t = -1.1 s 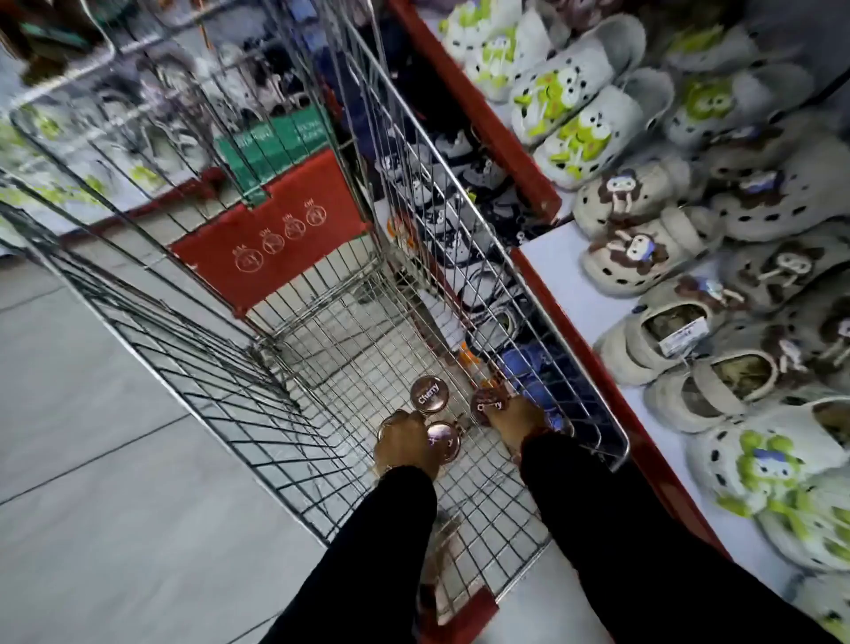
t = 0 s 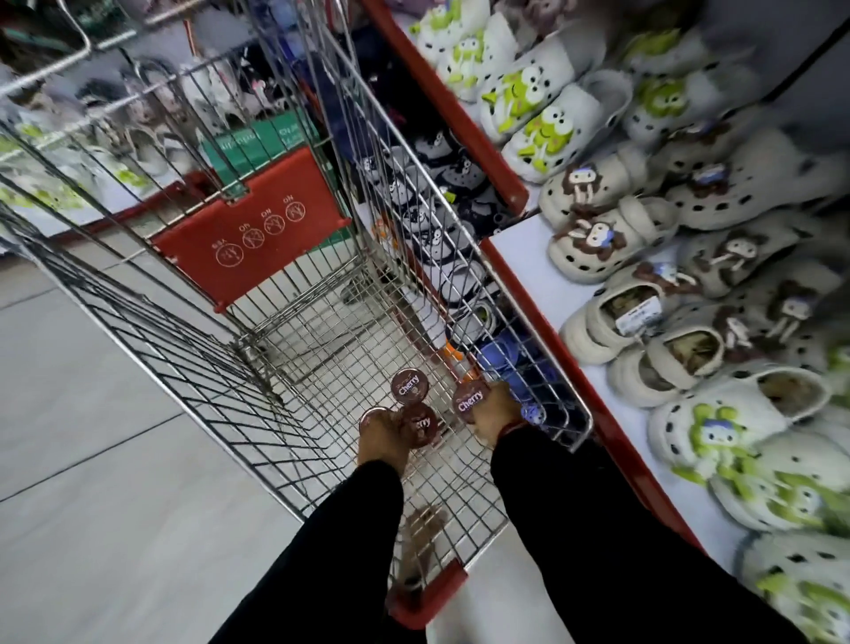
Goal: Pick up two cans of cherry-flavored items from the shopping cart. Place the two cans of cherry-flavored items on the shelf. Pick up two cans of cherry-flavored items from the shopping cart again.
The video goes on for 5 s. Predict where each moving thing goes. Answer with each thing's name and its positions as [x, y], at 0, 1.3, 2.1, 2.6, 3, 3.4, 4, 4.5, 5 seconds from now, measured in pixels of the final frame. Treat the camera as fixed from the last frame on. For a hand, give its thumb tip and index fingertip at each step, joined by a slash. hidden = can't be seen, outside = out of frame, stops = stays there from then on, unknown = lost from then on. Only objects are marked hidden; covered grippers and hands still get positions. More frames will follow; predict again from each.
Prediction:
round maroon Cherry tin: [418, 425] hidden outside outside outside stops
round maroon Cherry tin: [376, 421] [376, 421] [376, 421] [376, 421] [376, 421] [376, 421] [376, 421] [382, 421] [382, 399]
round maroon Cherry tin: [409, 386] [409, 386] [409, 386] [409, 386] [409, 386] [409, 386] [409, 386] [410, 385] [436, 374]

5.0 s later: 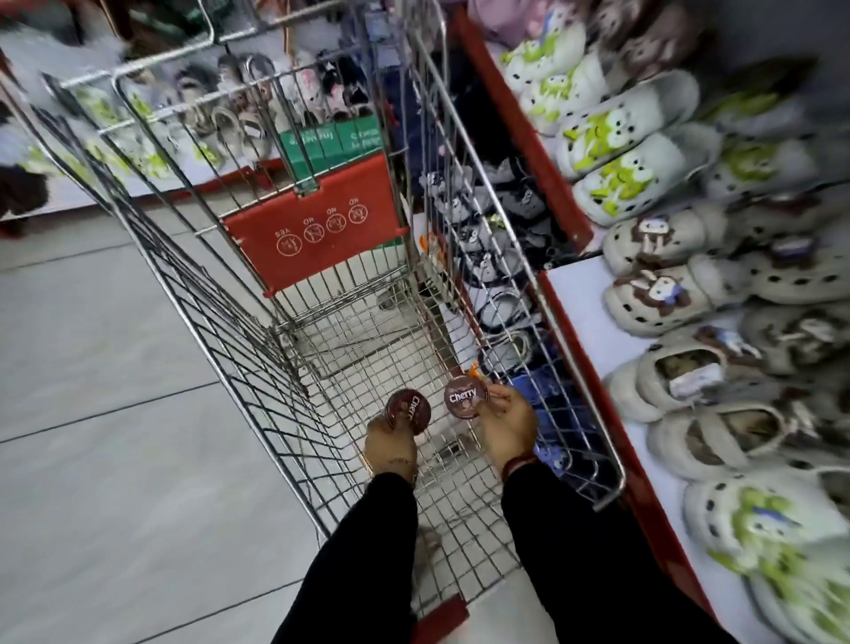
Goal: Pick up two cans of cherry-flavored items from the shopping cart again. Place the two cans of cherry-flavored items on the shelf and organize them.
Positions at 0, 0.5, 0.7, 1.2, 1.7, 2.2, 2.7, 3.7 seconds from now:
round maroon Cherry tin: [408, 412] [564, 387] outside hidden hidden hidden hidden hidden
round maroon Cherry tin: [465, 397] [731, 450] outside hidden hidden hidden hidden hidden
left hand: [408, 406]/[398, 421] [550, 419]/[522, 395] outside/[795, 456] unknown
right hand: [479, 405]/[489, 393] [766, 492]/[796, 473] outside unknown

